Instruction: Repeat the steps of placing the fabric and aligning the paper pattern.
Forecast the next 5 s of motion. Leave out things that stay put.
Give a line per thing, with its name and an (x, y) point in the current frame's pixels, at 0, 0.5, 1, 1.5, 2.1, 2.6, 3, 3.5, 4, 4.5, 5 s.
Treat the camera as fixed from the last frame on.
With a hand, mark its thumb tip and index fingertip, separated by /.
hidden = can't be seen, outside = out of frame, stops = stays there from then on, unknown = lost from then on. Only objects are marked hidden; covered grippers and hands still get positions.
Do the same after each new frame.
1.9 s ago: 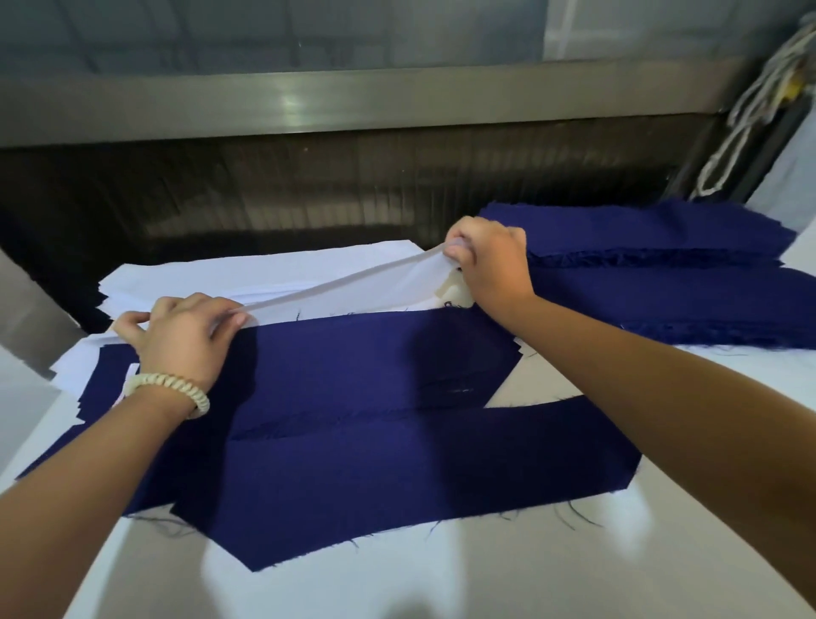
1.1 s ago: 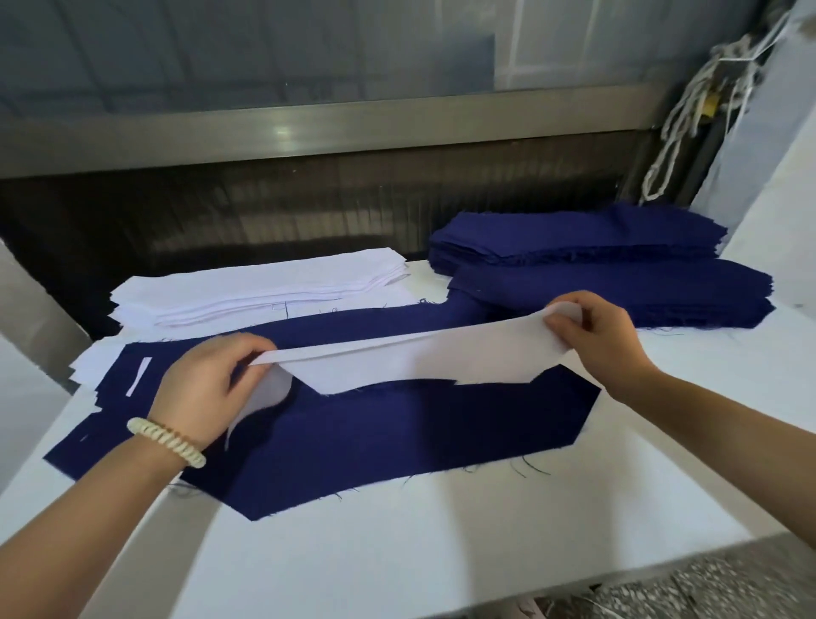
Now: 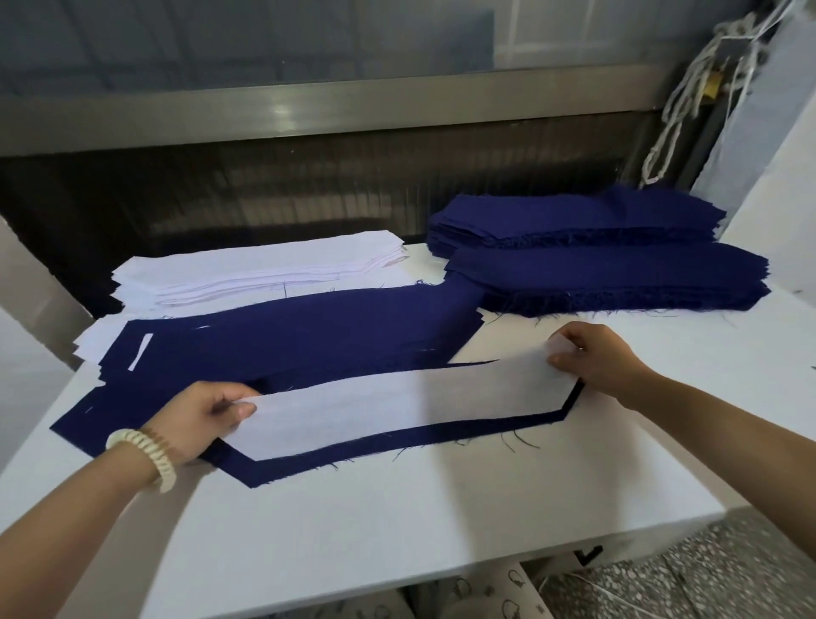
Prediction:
white pattern piece: (405, 400) (401, 406) (401, 405) (390, 413) stops
white pattern piece: hidden hidden hidden hidden hidden hidden (291, 288) (295, 272) (317, 279) (356, 332) (358, 334)
left hand: (249, 407)/(267, 417) (256, 423)/(258, 411) (254, 439)/(270, 399) (241, 370)/(252, 350) (244, 309)/(230, 312) (235, 310)/(229, 317) (212, 305)/(218, 304) (201, 295)/(197, 273) (231, 325)/(224, 270) (256, 369)/(262, 322) (260, 360)/(267, 343)
right hand: (551, 357)/(550, 347) (542, 357)/(549, 349) (541, 370)/(545, 342) (461, 327)/(457, 292) (363, 299)/(372, 278) (360, 303)/(373, 279) (375, 269)/(374, 282) (390, 243)/(383, 251) (419, 280)/(408, 276) (481, 338)/(473, 327) (491, 353)/(465, 332)

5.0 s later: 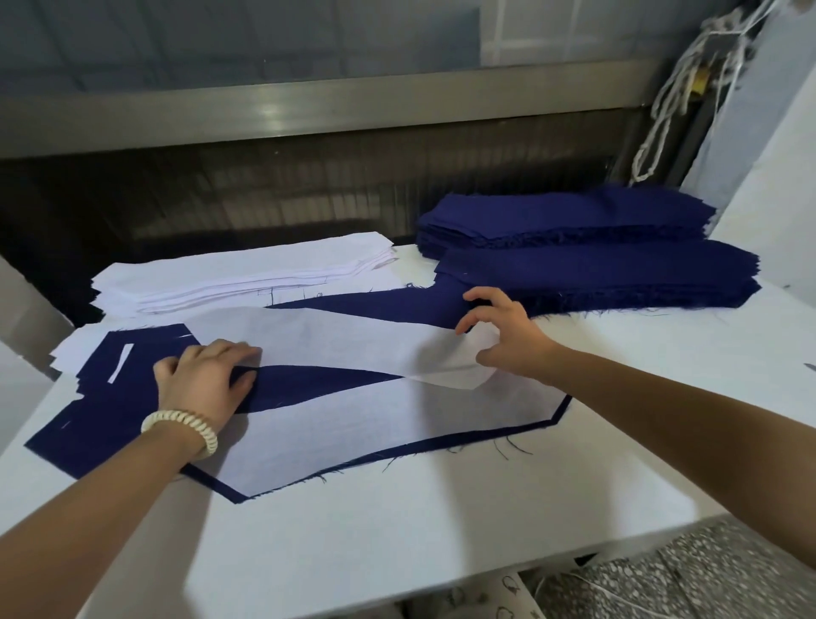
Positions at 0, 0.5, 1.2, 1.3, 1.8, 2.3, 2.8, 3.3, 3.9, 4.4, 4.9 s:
white pattern piece: (347, 340) (345, 340) (343, 336) (345, 335) (366, 356) (371, 386) (370, 397) (376, 406) stops
left hand: (246, 369)/(253, 351) (248, 361)/(255, 365) (246, 365)/(258, 355) (235, 366)/(255, 360) (236, 398)/(241, 399) (222, 432)/(247, 422) (205, 451)/(236, 430) (196, 467)/(226, 459) (207, 468)/(233, 462) (209, 469)/(229, 450) (211, 473)/(229, 453)
right hand: (483, 356)/(455, 335) (483, 363)/(457, 363) (475, 313)/(472, 314) (479, 318)/(474, 321) (510, 340)/(501, 337) (527, 370)/(514, 367) (526, 385)/(517, 386) (532, 384)/(525, 390) (553, 376)/(535, 386) (554, 375)/(532, 365) (552, 377)/(530, 375)

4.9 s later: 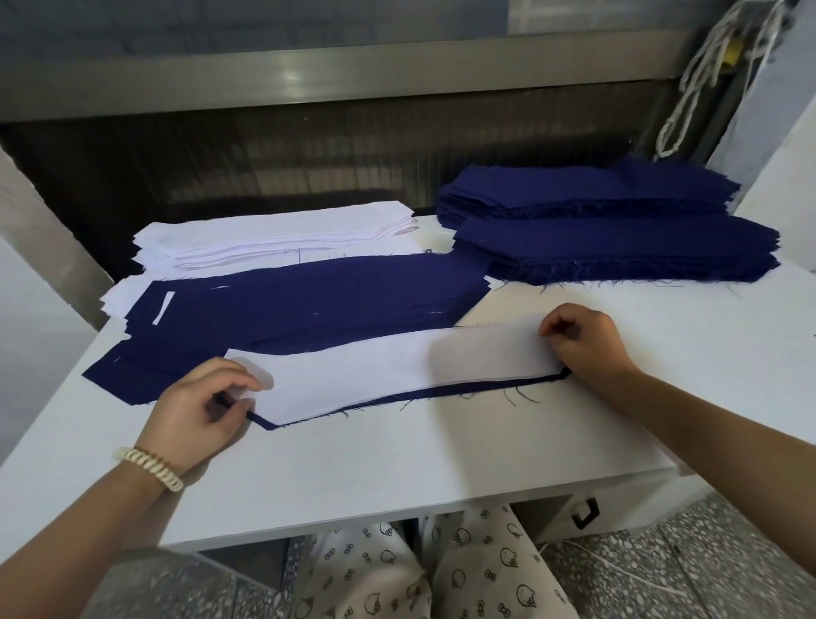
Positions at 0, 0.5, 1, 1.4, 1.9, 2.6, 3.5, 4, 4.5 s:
white pattern piece: (398, 362) (416, 373) (416, 373) (416, 373) (416, 373) (416, 373) (416, 373) (416, 373) hidden
navy fabric piece: hidden (616, 232) (614, 230) (616, 228) (616, 225) (614, 220) (439, 281) (403, 335) (408, 358)
left hand: (245, 406)/(263, 386) (278, 360)/(287, 360) (396, 283)/(403, 285) (428, 279)/(438, 281) (454, 251)/(463, 205) (495, 209)/(491, 209) (326, 304)/(333, 271) (265, 346)/(267, 320) (257, 368)/(264, 344)
right hand: (563, 337)/(541, 334) (540, 300)/(525, 289) (513, 251)/(512, 244) (515, 239)/(520, 246) (517, 219)/(518, 222) (581, 220)/(579, 210) (574, 262)/(572, 261) (561, 314)/(555, 302) (569, 310)/(567, 293)

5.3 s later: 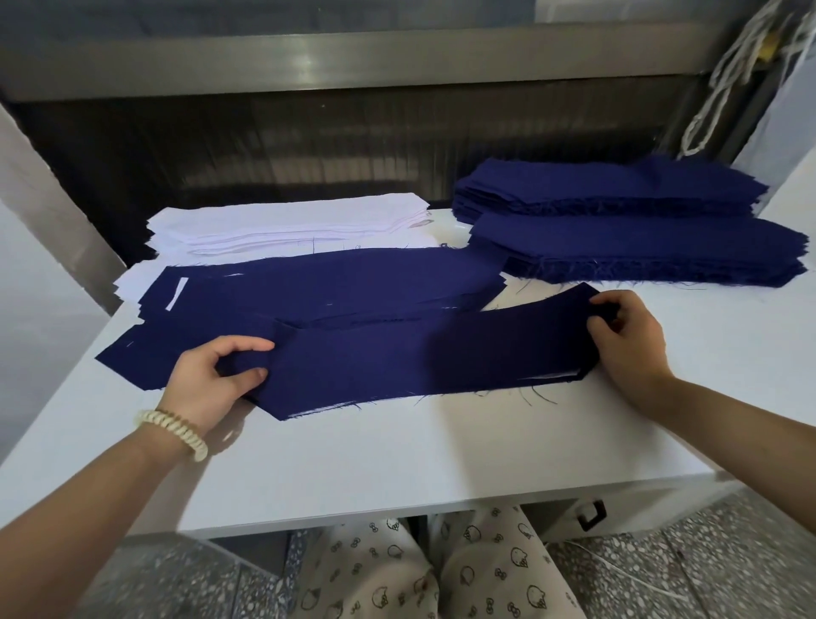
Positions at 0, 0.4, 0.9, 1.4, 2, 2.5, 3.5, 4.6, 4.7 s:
navy fabric piece: (421, 356) (419, 358) (414, 358) (400, 352) (338, 256) (332, 272) (325, 277) stops
navy fabric piece: hidden hidden hidden hidden hidden (626, 226) (635, 223) (574, 254) (550, 264)
left hand: (266, 372)/(271, 346) (267, 380)/(274, 353) (265, 380)/(256, 336) (244, 362)/(276, 356) (189, 265)/(204, 239) (197, 294)/(192, 264) (384, 254)/(388, 235) (419, 293)/(437, 283) (402, 298)/(423, 288)
right hand: (594, 318)/(591, 299) (589, 325)/(582, 310) (557, 344)/(555, 304) (570, 331)/(542, 319) (499, 254)/(483, 230) (472, 261)/(463, 238) (524, 230)/(521, 234) (458, 297)/(453, 286) (471, 304)/(456, 283)

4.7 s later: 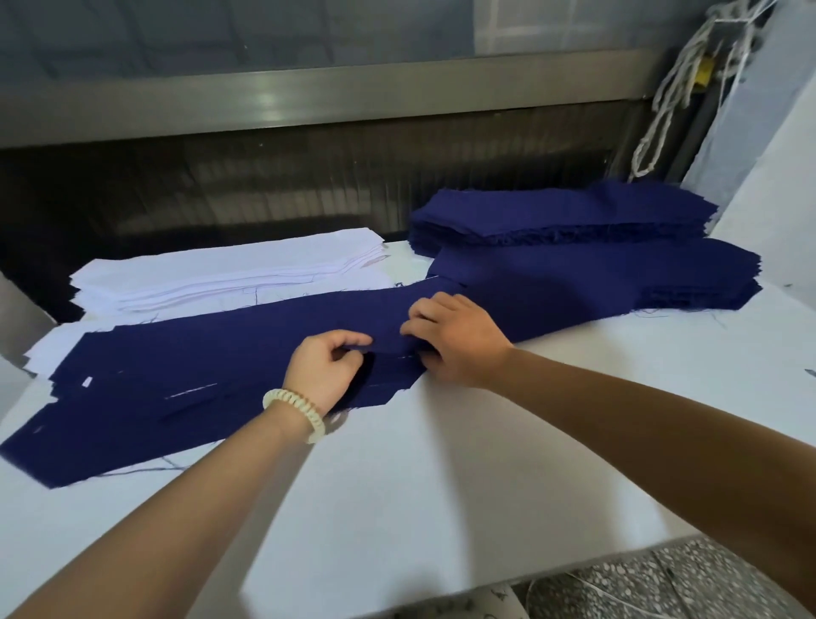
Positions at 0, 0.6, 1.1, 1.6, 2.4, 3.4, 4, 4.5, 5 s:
navy fabric piece: (504, 313) (403, 388) (371, 415) (364, 427) (364, 445) stops
white pattern piece: hidden hidden hidden hidden hidden hidden (267, 276) (262, 268) (271, 305)
left hand: (353, 351)/(374, 340) (259, 404)/(262, 409) (203, 439)/(229, 412) (257, 440)/(267, 418) (233, 389)/(244, 378) (227, 328)/(208, 313) (224, 329)/(189, 292) (248, 291)/(207, 243) (261, 304)/(254, 314)
right hand: (428, 352)/(411, 330) (448, 397)/(409, 382) (431, 394)/(397, 375) (430, 410)/(393, 394) (375, 346)/(355, 339) (333, 301)/(347, 283) (328, 285)/(318, 241) (323, 250)/(310, 220) (313, 306)/(318, 294)

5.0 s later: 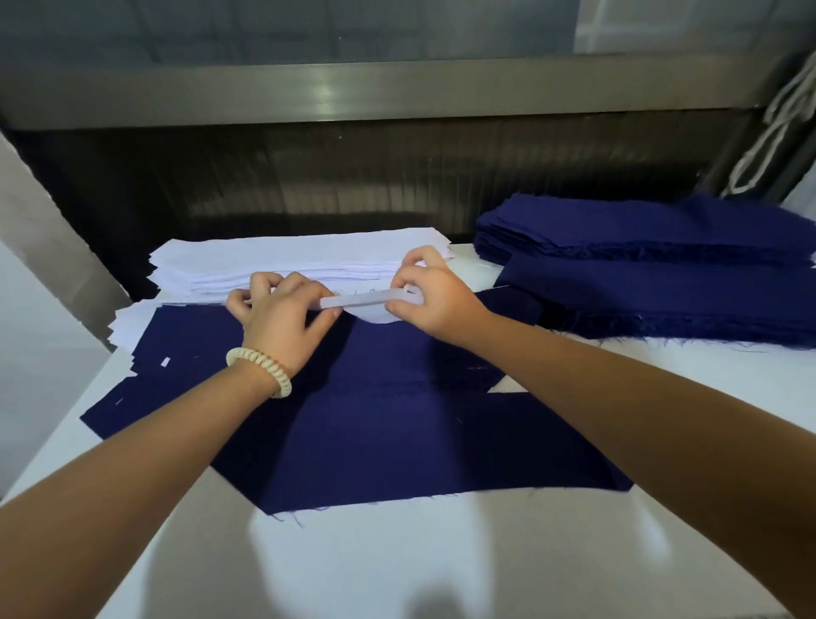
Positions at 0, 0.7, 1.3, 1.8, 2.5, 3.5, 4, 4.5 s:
white pattern piece: (344, 301) (379, 336) (429, 383) (438, 448) (437, 440) (438, 438) (423, 440) (423, 440)
left hand: (335, 300)/(328, 309) (295, 332)/(295, 329) (333, 369)/(290, 388) (337, 437)/(273, 435) (318, 405)/(290, 417) (296, 425)/(306, 422) (345, 434)/(336, 429) (311, 322)/(311, 314)
right hand: (386, 306)/(391, 294) (477, 338)/(496, 343) (538, 377)/(535, 363) (564, 426)/(577, 412) (574, 434)/(575, 409) (587, 412)/(571, 381) (548, 401)/(540, 398) (448, 320)/(435, 295)

